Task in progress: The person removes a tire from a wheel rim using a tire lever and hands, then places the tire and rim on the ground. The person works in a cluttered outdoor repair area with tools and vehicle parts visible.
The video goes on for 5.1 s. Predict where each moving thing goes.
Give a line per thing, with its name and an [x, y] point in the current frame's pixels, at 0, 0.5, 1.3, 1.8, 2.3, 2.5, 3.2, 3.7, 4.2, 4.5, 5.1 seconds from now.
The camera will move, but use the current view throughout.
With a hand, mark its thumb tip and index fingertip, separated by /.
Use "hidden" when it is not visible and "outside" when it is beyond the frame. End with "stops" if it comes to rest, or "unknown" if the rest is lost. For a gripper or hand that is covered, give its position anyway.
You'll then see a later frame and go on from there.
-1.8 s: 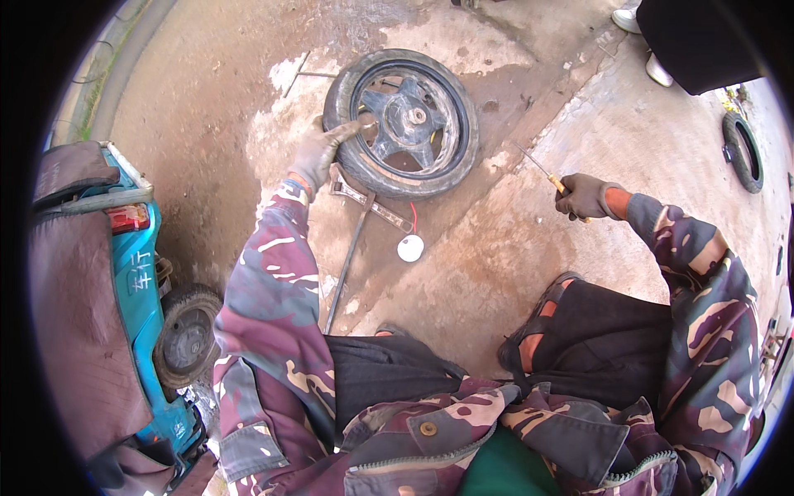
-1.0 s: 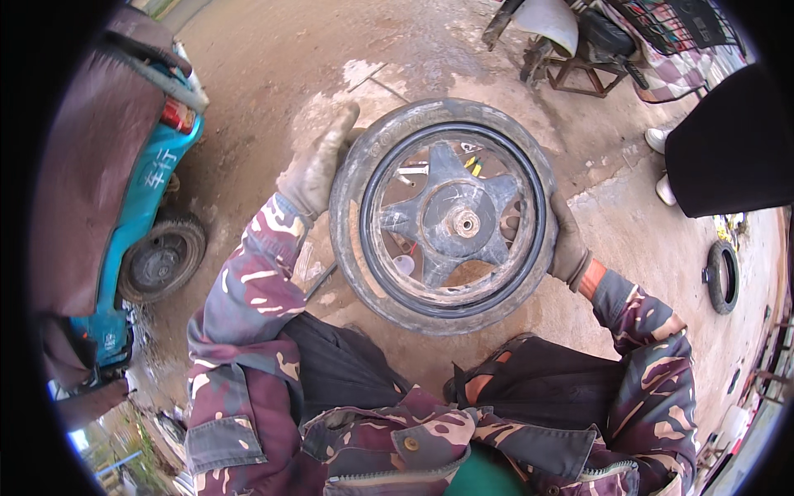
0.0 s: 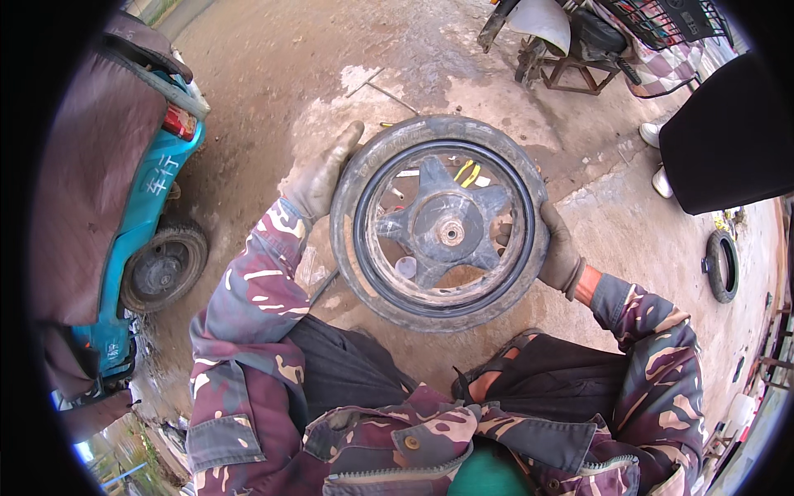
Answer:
worn black tire: [439, 223] [440, 223] [442, 219] [443, 218] [443, 218] [444, 219] [446, 219] [449, 219] [475, 230] [503, 233] [475, 209]
five-spoke metal wheel rim: [445, 227] [445, 227] [448, 226] [447, 225] [449, 225] [450, 225] [452, 225] [450, 225] [461, 244] [521, 242] [495, 217]
left hand: [351, 126]/[379, 151] [354, 122]/[382, 148] [354, 131]/[377, 146] [355, 131]/[379, 143] [358, 130]/[383, 145] [360, 126]/[388, 144] [367, 129]/[388, 143] [369, 131]/[385, 140] [415, 118]/[412, 128] [455, 166]/[438, 168] [491, 209]/[469, 184]
right hand: [550, 202]/[510, 212] [550, 202]/[509, 213] [548, 204]/[511, 211] [549, 203]/[510, 209] [551, 203]/[512, 205] [552, 204]/[513, 210] [553, 205]/[515, 208] [544, 204]/[515, 214] [558, 196]/[502, 211] [531, 186]/[504, 187] [490, 185]/[478, 180]

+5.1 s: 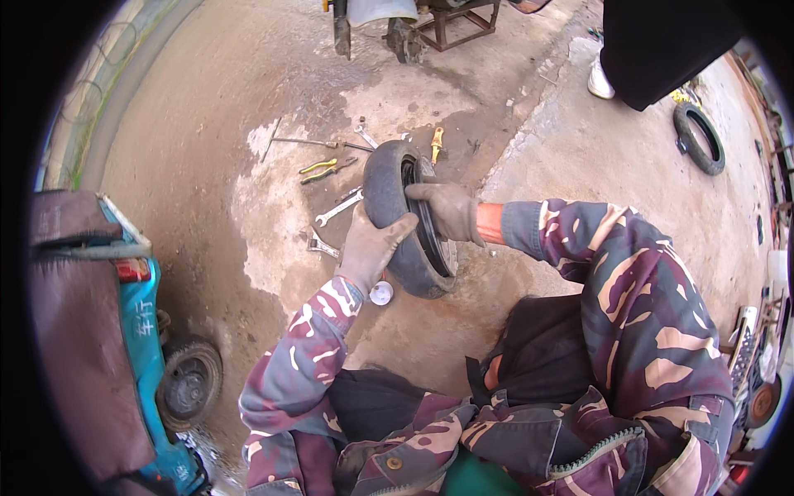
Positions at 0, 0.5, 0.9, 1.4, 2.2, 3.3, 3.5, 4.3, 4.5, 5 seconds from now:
worn black tire: [404, 218] [401, 217] [400, 215] [399, 215] [384, 232] [332, 226] [328, 232] [353, 200] [389, 182] [394, 183]
five-spoke metal wheel rim: [427, 216] [424, 218] [420, 217] [419, 218] [400, 240] [353, 231] [350, 237] [376, 206] [409, 189] [411, 189]
orange-handled flat screwdriver: [437, 144] [437, 144] [437, 144] [437, 144] [437, 144] [437, 144] [446, 131] [463, 115] [484, 120] [471, 152]
left hand: [413, 214]/[388, 198] [401, 220]/[366, 186] [393, 212]/[347, 173] [380, 213]/[352, 169] [364, 247]/[338, 210] [320, 250]/[289, 219] [317, 262]/[284, 234] [344, 202]/[311, 169] [384, 183]/[351, 150] [380, 183]/[357, 156]
right hand: [408, 188]/[398, 187] [404, 206]/[402, 207] [421, 233]/[401, 214] [409, 225]/[394, 207] [383, 239]/[370, 237] [431, 188]/[426, 178] [444, 153]/[443, 147] [471, 128]/[466, 125] [491, 143]/[485, 130] [469, 181]/[456, 167]

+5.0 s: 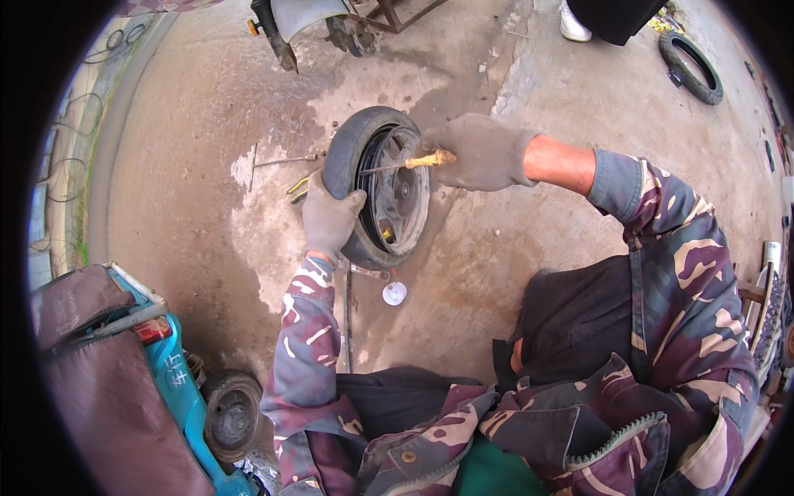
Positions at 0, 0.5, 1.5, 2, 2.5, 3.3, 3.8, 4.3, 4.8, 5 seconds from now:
worn black tire: [373, 187] [371, 186] [452, 184] [438, 181] [402, 180] [352, 187] [359, 206] [384, 193] [369, 197] [364, 199]
five-spoke metal wheel rim: [393, 190] [388, 188] [436, 195] [427, 193] [410, 186] [379, 182] [351, 176] [373, 161] [365, 165] [360, 167]
orange-handled flat screwdriver: [414, 162] [413, 164] [499, 167] [467, 165] [363, 192] [348, 186] [332, 222] [349, 205] [332, 198] [303, 203]
left hand: [359, 193]/[330, 170] [355, 193]/[330, 173] [526, 196]/[461, 174] [507, 171]/[459, 164] [480, 171]/[439, 172] [387, 233]/[389, 219] [291, 134]/[285, 76] [368, 173]/[349, 149] [361, 170]/[350, 160] [354, 173]/[345, 165]
right hand: [444, 174]/[429, 159] [431, 183]/[413, 166] [551, 170]/[543, 161] [518, 157]/[519, 163] [424, 200]/[436, 173] [399, 184]/[406, 155] [405, 215]/[398, 185] [428, 210]/[409, 180] [412, 188]/[394, 164] [406, 206]/[379, 187]

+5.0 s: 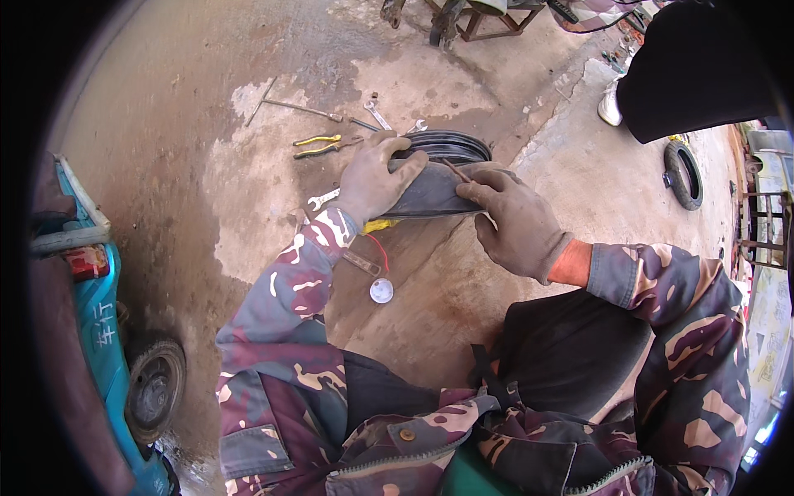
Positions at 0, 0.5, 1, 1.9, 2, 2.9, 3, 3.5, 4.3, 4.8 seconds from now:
worn black tire: [429, 190] [430, 186] [428, 185] [449, 186] [449, 184] [446, 181] [442, 181] [440, 180] [446, 175] [439, 172]
five-spoke metal wheel rim: [440, 156] [437, 148] [428, 148] [445, 146] [446, 146] [449, 144] [440, 142] [443, 143] [441, 136] [435, 133]
orange-handled flat screwdriver: [465, 179] [460, 171] [460, 170] [447, 174] [446, 173] [451, 155] [450, 154] [461, 165] [454, 175] [446, 161]
yellow-handled screwdriver: [382, 224] [382, 224] [382, 224] [393, 175] [395, 171] [405, 186] [406, 187] [408, 181] [400, 155] [417, 188]
left hand: [424, 158]/[404, 144] [381, 152]/[378, 145] [377, 239]/[372, 228] [365, 196]/[363, 176] [370, 190]/[366, 173] [390, 198]/[375, 200] [389, 198]/[376, 198] [396, 194]/[385, 192] [389, 171]/[368, 178] [410, 206]/[393, 219]
right hand: [486, 215]/[465, 186] [489, 217]/[466, 187] [488, 218]/[464, 187] [451, 227]/[438, 206] [451, 227]/[439, 206] [462, 195]/[442, 176] [475, 180]/[453, 163] [475, 198]/[460, 177] [461, 213]/[447, 181] [457, 216]/[443, 183]

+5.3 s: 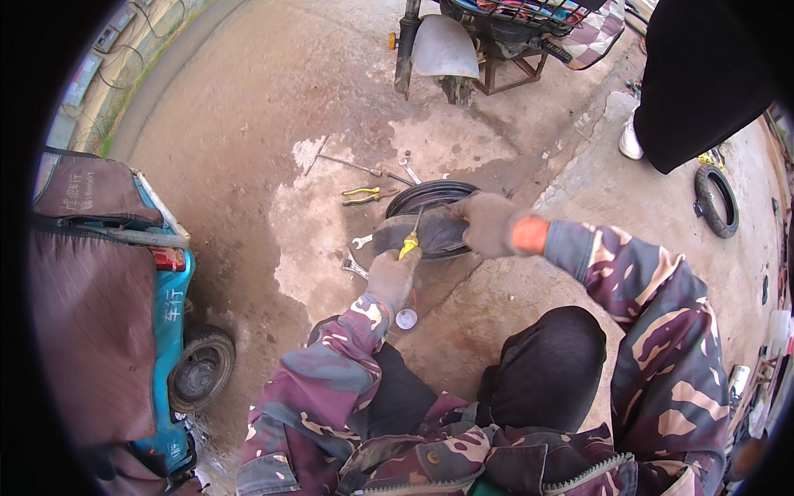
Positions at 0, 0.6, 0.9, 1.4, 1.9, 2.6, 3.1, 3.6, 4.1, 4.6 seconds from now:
worn black tire: [434, 232] [441, 223] [442, 226] [441, 228] [432, 236] [440, 232] [440, 228] [443, 230] [445, 219] [444, 211]
five-spoke metal wheel rim: [434, 201] [440, 196] [444, 191] [444, 194] [450, 203] [443, 190] [447, 192] [443, 197] [442, 194] [427, 156]
orange-handled flat screwdriver: [458, 216] [469, 212] [474, 211] [493, 194] [481, 215] [475, 207] [452, 208] [449, 210] [451, 202] [461, 198]
yellow-handled screwdriver: [409, 243] [415, 234] [428, 229] [426, 235] [432, 244] [426, 233] [423, 229] [378, 224] [389, 229] [412, 260]
left hand: [417, 251]/[413, 263] [421, 241]/[418, 257] [433, 236]/[434, 252] [431, 243]/[430, 260] [435, 253]/[428, 270] [431, 240]/[429, 250] [429, 236]/[427, 248] [376, 229]/[368, 241] [391, 242]/[384, 247] [423, 263]/[413, 256]
right hand: [474, 231]/[460, 220] [478, 246]/[469, 222] [485, 246]/[475, 221] [517, 209]/[510, 193] [492, 232]/[483, 221] [484, 218]/[472, 209] [456, 244]/[445, 218] [451, 255]/[441, 226] [450, 243]/[436, 219] [455, 231]/[433, 205]

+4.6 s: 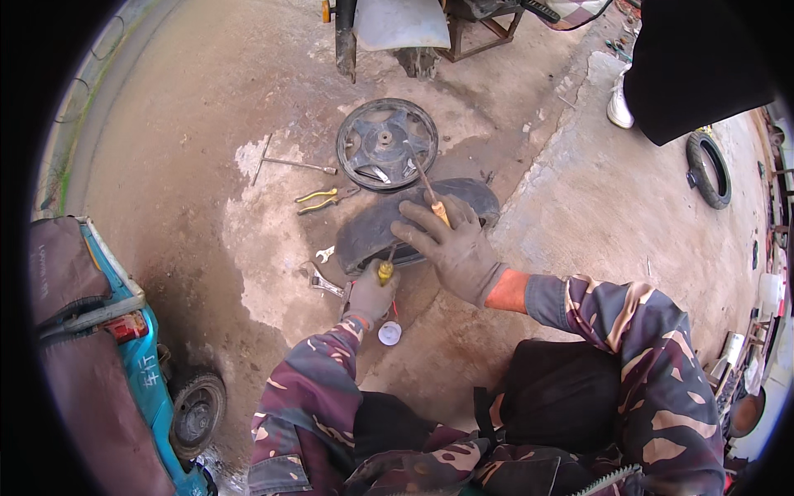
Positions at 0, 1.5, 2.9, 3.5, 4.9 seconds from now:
worn black tire: [417, 226] [404, 292] [424, 272] [409, 262] [652, 256]
orange-handled flat screwdriver: [437, 206] [348, 483] [319, 369] [486, 283] [482, 174]
yellow-handled screwdriver: [386, 269] hidden hidden [373, 315] [373, 315]
left hand: [399, 274]/[386, 265] [394, 303]/[364, 255] [397, 294]/[366, 249] [381, 282]/[343, 243] [376, 270]/[372, 264]
right hand: [433, 247]/[402, 221] outside [383, 450]/[374, 429] [473, 299]/[478, 287] [667, 292]/[649, 278]

